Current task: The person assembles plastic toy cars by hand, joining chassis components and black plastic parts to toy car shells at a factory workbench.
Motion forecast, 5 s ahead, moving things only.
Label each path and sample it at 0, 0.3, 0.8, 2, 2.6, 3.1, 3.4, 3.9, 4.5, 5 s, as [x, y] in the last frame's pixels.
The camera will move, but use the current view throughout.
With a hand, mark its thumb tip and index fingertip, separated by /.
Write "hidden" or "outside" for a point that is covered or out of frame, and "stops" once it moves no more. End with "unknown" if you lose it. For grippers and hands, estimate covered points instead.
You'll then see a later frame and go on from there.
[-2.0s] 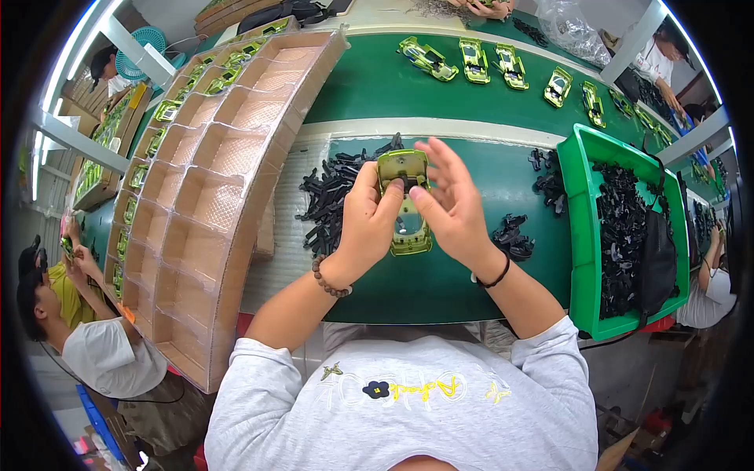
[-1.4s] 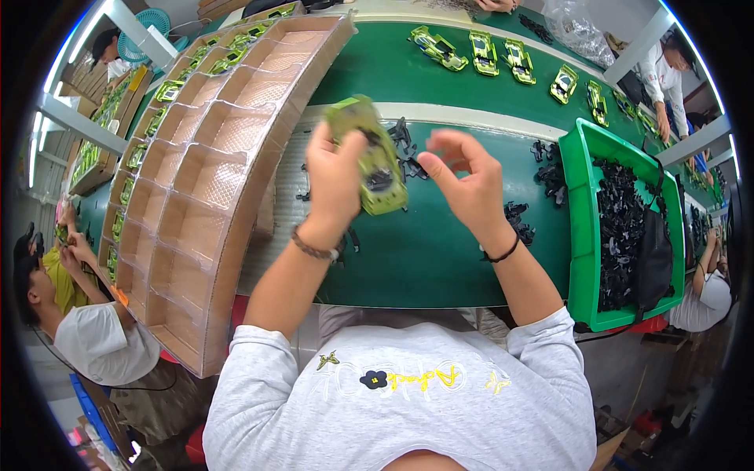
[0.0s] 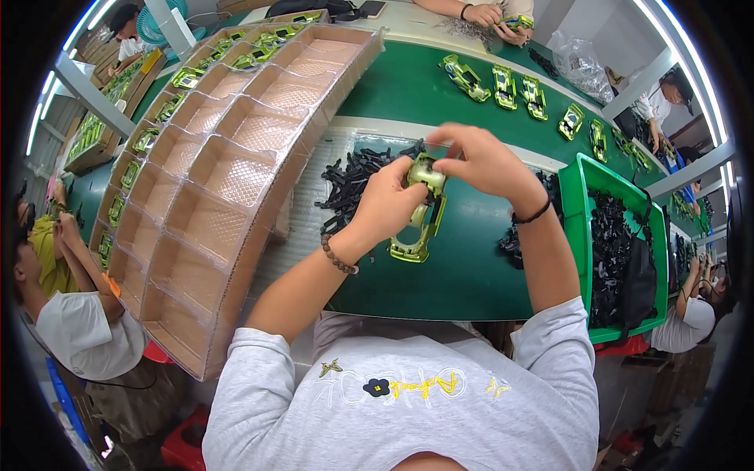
green toy car shell: [418, 210] [415, 143] [418, 70] [447, 86] stops
green toy car shell: hidden hidden [258, 60] [441, 178] [417, 186] [417, 179] [427, 186] [428, 193] [414, 192] [415, 195]
black plastic chassis piece: [429, 197] [423, 140] hidden hidden hidden hidden hidden hidden hidden hidden
black plastic chassis piece: hidden hidden hidden [488, 239] [494, 232] [463, 216] [464, 217] [427, 188] [414, 174] [417, 181]
left hand: [420, 185]/[424, 179] [423, 88]/[401, 84] [260, 52]/[249, 66] [440, 175]/[442, 150] [413, 167]/[417, 156] [404, 160]/[412, 148] [404, 152]/[428, 145] [399, 156]/[426, 145] [400, 169]/[417, 155] [409, 176]/[411, 161]
right hand: [437, 164]/[432, 151] [437, 131]/[435, 127] [426, 86]/[430, 90] [500, 236]/[495, 222] [495, 236]/[502, 221] [474, 208]/[482, 187] [476, 224]/[470, 218] [442, 213]/[431, 201] [425, 202]/[417, 181] [421, 191]/[437, 164]

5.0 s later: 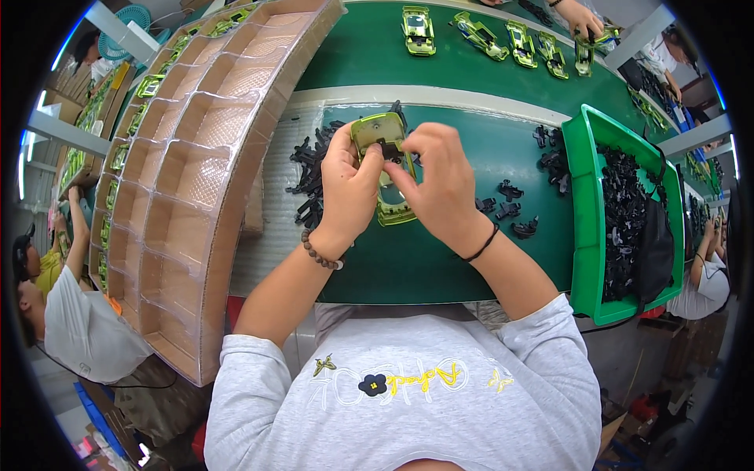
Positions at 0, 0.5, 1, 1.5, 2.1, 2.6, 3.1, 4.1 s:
green toy car shell: [386, 167] [337, 135] [332, 142] [324, 135] [349, 145] [359, 158] [386, 174] [389, 178]
black plastic chassis piece: [388, 151] [334, 120] [331, 127] [320, 119] [349, 130] [361, 141] [389, 159] [397, 162]
thin black plastic strip: hidden hidden hidden hidden [394, 171] [448, 143] [404, 125] [378, 116]
left hand: [379, 146]/[380, 129] [328, 112]/[325, 94] [320, 121]/[322, 99] [309, 116]/[307, 95] [339, 124]/[338, 103] [351, 140]/[353, 112] [380, 153]/[375, 131] [386, 156]/[389, 134]
right hand: [394, 162]/[405, 129] [425, 154]/[423, 140] [419, 168]/[415, 162] [410, 178]/[392, 164] [413, 177]/[403, 169] [452, 145]/[445, 140] [427, 124]/[421, 118] [392, 124]/[394, 121]

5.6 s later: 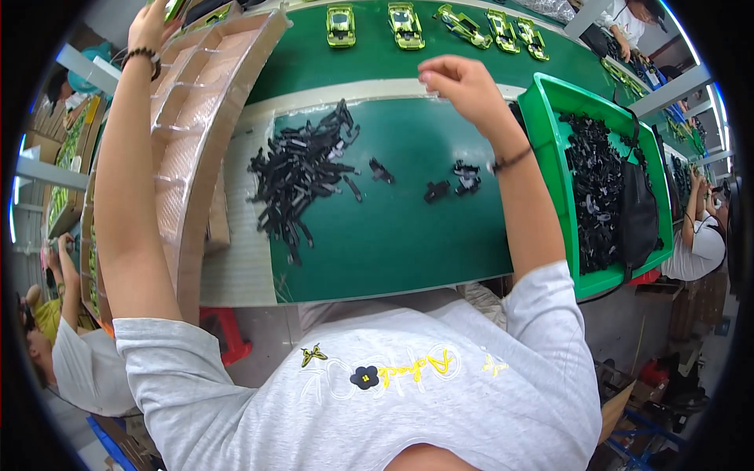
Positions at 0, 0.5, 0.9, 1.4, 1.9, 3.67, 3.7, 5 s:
green toy car shell: [174, 9] [369, 82] [334, 136] [296, 160] [317, 174] [316, 160] [316, 160] [310, 168]
black plastic chassis piece: [381, 171] [381, 171] [375, 173] [365, 176] [316, 163] [312, 144] [312, 144] [308, 151]
left hand: outside [348, 126]/[321, 81] [318, 159]/[303, 103] [270, 127]/[295, 106] [296, 135]/[330, 126] [274, 149]/[322, 133] [274, 150]/[322, 134] [298, 150]/[285, 127]
right hand: [422, 76]/[418, 72] [426, 106]/[409, 102] [402, 183]/[393, 183] [385, 184]/[374, 177] [333, 181]/[330, 168] [326, 173]/[315, 159] [324, 173]/[314, 160] [316, 145]/[312, 124]

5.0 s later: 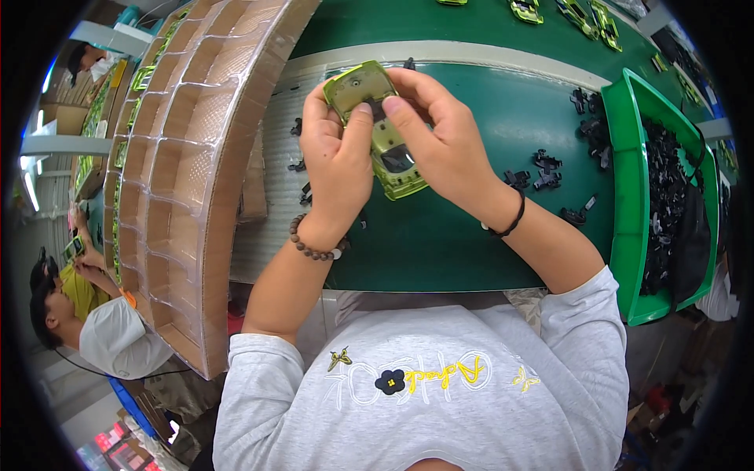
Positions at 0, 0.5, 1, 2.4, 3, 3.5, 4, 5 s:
green toy car shell: [378, 130] [388, 129] [378, 129] [328, 112] [376, 158] [403, 159] outside outside
black plastic chassis piece: [377, 110] [386, 113] [381, 109] [318, 95] [393, 129] hidden hidden hidden
thin black plastic strip: hidden hidden hidden [409, 136] [383, 72] hidden hidden hidden
left hand: [364, 106]/[350, 78] [377, 110]/[366, 77] [365, 105]/[357, 80] [304, 88]/[323, 70] [340, 87]/[409, 95] [405, 108]/[392, 85] [158, 234]/[148, 217] [116, 265]/[114, 257]
right hand: [390, 103]/[385, 77] [394, 103]/[391, 79] [382, 123]/[383, 73] [434, 164]/[434, 158] [413, 99]/[391, 79] [437, 93]/[430, 81] outside/[429, 3] [572, 49]/[565, 41]

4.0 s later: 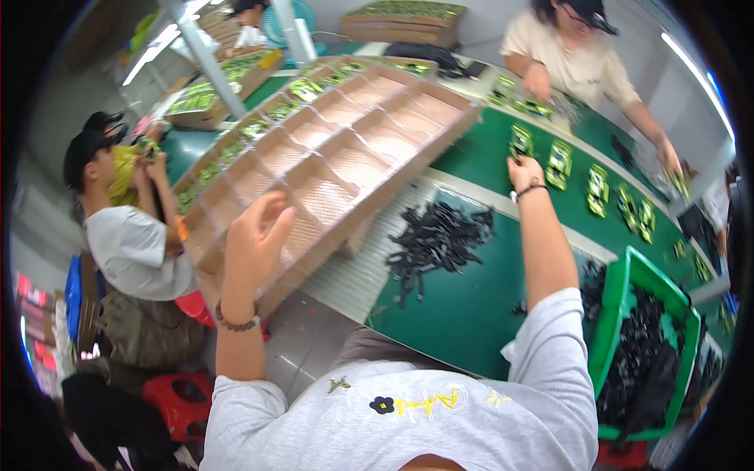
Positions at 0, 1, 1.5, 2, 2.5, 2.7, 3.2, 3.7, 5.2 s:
green toy car shell: [521, 144] [538, 163] stops
green toy car shell: hidden hidden [163, 176] [378, 257] [484, 247] [490, 256] [477, 260] [476, 259] [479, 248]
black plastic chassis piece: [526, 309] [526, 309] [525, 313] [509, 240] [493, 245] [494, 242] [486, 261] [480, 255] [485, 246]
left hand: [290, 210]/[282, 193] [171, 195]/[173, 187] [163, 197]/[166, 189] [369, 266]/[379, 209] [470, 229]/[490, 205] [477, 230]/[489, 204] [446, 205]/[493, 254] [459, 205]/[498, 237] [471, 217]/[489, 229]
right hand: [521, 159]/[519, 161] [596, 231]/[594, 224] [531, 311]/[526, 309] [515, 255]/[515, 245] [491, 267]/[488, 255] [493, 264]/[492, 253] [496, 282]/[491, 273] [482, 278]/[478, 269] [480, 270]/[481, 258]

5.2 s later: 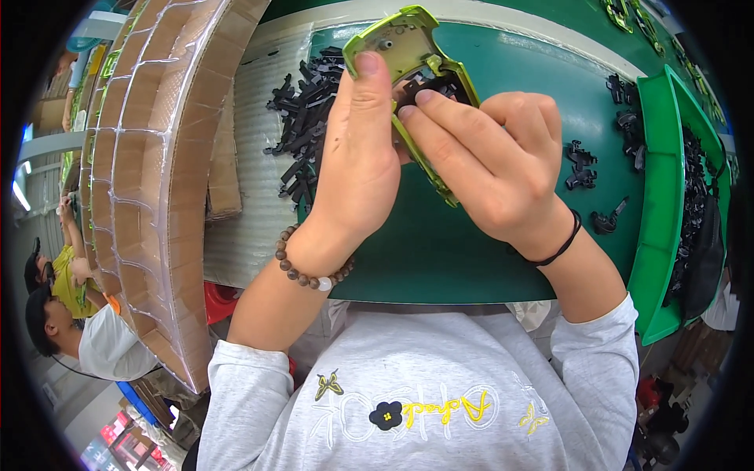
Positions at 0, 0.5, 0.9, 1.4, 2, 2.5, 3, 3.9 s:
green toy car shell: [415, 100] [420, 104] [412, 103] [428, 123] [291, 88] [303, 83] [410, 130] [428, 146]
black plastic chassis piece: [426, 89] [430, 83] [417, 84] [428, 95] [275, 71] [277, 66] [401, 108] [421, 119]
thin black plastic strip: hidden hidden hidden hidden [393, 141] [410, 117] [435, 85] [405, 42]
left hand: [358, 48]/[421, 53] [399, 79]/[424, 69] [401, 78]/[399, 50] [417, 91]/[416, 63] [241, 63]/[269, 46] [189, 67]/[281, 24] [296, 33]/[418, 47] [322, 31]/[449, 53]
right hand: [439, 139]/[428, 117] [441, 121]/[439, 114] [445, 98]/[475, 68] [430, 82]/[420, 66] [405, 151]/[419, 143] [395, 152]/[400, 152] [463, 103]/[449, 80] [459, 73]/[418, 46]

